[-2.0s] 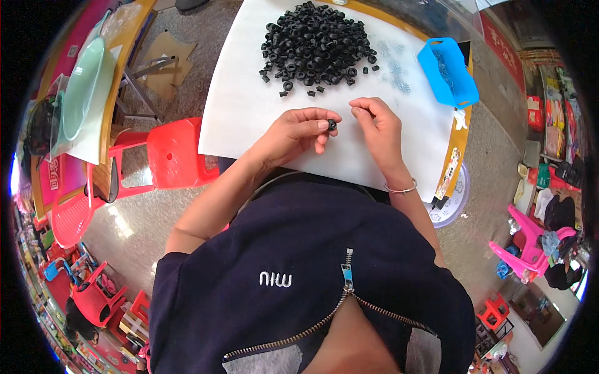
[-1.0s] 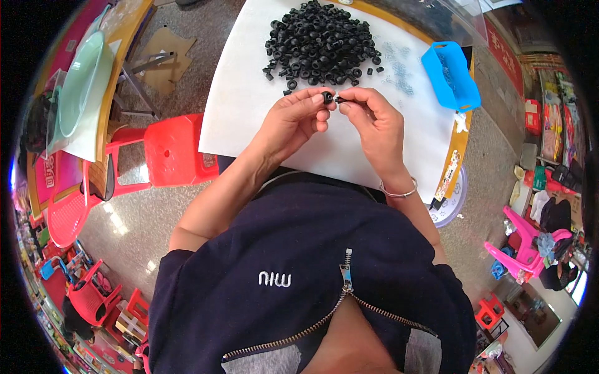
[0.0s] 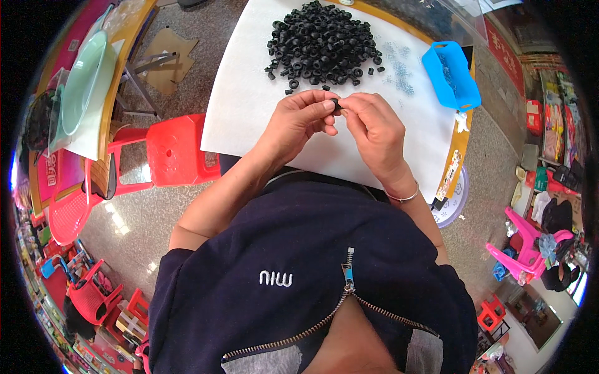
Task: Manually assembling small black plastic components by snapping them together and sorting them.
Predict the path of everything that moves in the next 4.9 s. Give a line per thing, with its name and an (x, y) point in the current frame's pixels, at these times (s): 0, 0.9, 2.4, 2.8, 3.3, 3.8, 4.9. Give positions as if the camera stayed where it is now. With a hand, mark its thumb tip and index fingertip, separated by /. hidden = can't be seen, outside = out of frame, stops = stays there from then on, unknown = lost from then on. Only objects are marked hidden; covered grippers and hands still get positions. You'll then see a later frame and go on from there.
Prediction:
round black plastic socket piece: (335, 106) (334, 120) hidden hidden (351, 107) stops
left hand: (329, 102)/(337, 99) (329, 113)/(336, 111) (344, 102)/(353, 112) (341, 105)/(354, 109) (344, 103)/(356, 104) stops
right hand: (349, 113)/(345, 101) (346, 119)/(340, 112) (347, 104)/(336, 96) (352, 119)/(349, 105) (363, 113)/(360, 101) (371, 113)/(368, 104) (363, 114)/(364, 104)

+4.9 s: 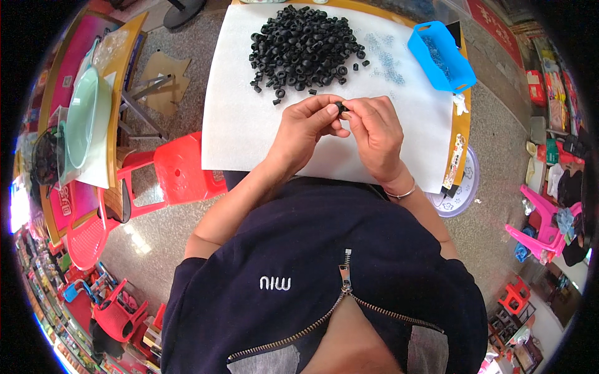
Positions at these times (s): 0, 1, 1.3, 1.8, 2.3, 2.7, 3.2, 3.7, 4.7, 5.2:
small black plastic insert: (345, 109) hidden hidden hidden hidden hidden (367, 94) (362, 98) (355, 100) hidden
left hand: (334, 105)/(343, 101) (346, 103)/(356, 112) (348, 106)/(357, 114) (349, 106)/(360, 113) (346, 100)/(354, 112) (337, 98)/(354, 110) (337, 98)/(353, 96) (338, 95)/(353, 91) (339, 96)/(348, 90) (337, 100)/(345, 98)
right hand: (351, 113)/(349, 103) (349, 88)/(336, 96) (351, 93)/(338, 97) (360, 86)/(333, 94) (356, 86)/(336, 92) (353, 114)/(346, 100) (370, 99)/(366, 83) (364, 105)/(359, 90) (363, 106)/(359, 93) (353, 111)/(350, 99)

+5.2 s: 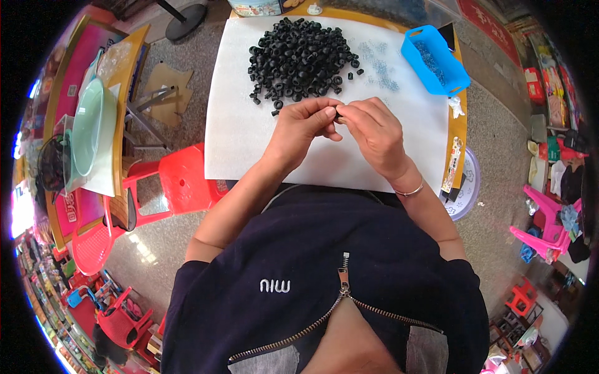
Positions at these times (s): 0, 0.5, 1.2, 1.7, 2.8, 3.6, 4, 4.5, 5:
round black plastic socket piece: (337, 114) hidden hidden hidden (346, 111) stops
left hand: (333, 109)/(340, 107) (333, 110)/(341, 110) (346, 117)/(355, 124) (350, 122)/(356, 119) (337, 110)/(348, 104) (346, 118)/(353, 111) stops
right hand: (348, 120)/(344, 108) (344, 121)/(343, 105) (347, 103)/(333, 106) (353, 93)/(339, 105) (353, 119)/(348, 105) (363, 116)/(357, 107) (363, 117)/(360, 109) (357, 117)/(355, 107) (355, 113)/(358, 109)

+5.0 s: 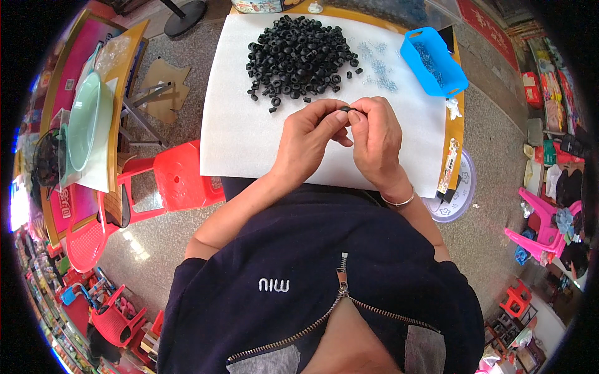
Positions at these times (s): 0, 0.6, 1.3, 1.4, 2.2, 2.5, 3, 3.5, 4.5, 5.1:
left hand: (344, 112)/(351, 112) (336, 103)/(349, 101) (333, 109)/(348, 106) (331, 107)/(345, 103) (328, 106)/(341, 103) (328, 106)/(340, 102) (329, 105)/(341, 103) (332, 108)/(346, 105) (334, 111)/(344, 110) (340, 118)/(349, 118)
right hand: (353, 112)/(356, 107) (367, 101)/(359, 96) (363, 111)/(355, 99) (362, 112)/(353, 99) (362, 113)/(355, 101) (357, 115)/(351, 104) (358, 114)/(355, 103) (365, 112)/(359, 100) (355, 117)/(352, 109) (346, 126)/(347, 117)

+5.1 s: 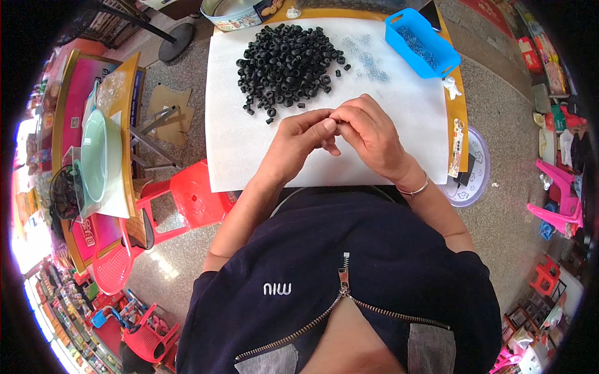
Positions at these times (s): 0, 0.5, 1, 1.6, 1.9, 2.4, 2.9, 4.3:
left hand: (332, 119)/(343, 117) (330, 111)/(344, 118) (332, 112)/(344, 118) (315, 103)/(336, 112) (316, 106)/(338, 111) (326, 114)/(335, 108) (331, 117)/(337, 109) (322, 106)/(337, 104)
right hand: (340, 126)/(338, 117) (340, 120)/(335, 99) (336, 95)/(320, 108) (334, 120)/(327, 103) (340, 119)/(335, 108) (346, 120)/(342, 106) (347, 119)/(347, 111) (353, 110)/(347, 97)

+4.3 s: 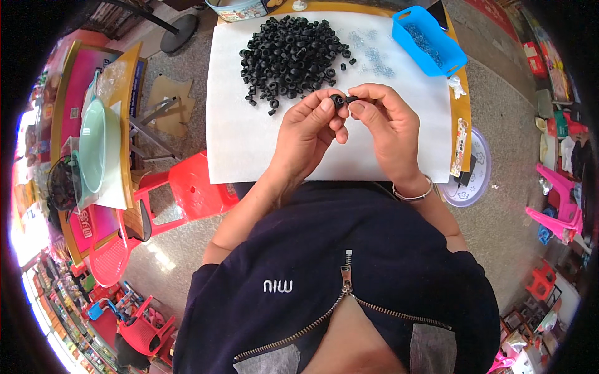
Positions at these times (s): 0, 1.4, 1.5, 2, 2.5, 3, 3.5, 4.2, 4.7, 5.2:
right hand: (359, 103)/(354, 90) (360, 106)/(355, 93) (361, 106)/(356, 93) (357, 108)/(352, 95) (349, 112)/(347, 100) (337, 127)/(339, 116) (336, 104)/(320, 107) (341, 90)/(323, 87) (328, 114)/(325, 97) (335, 112)/(330, 97)

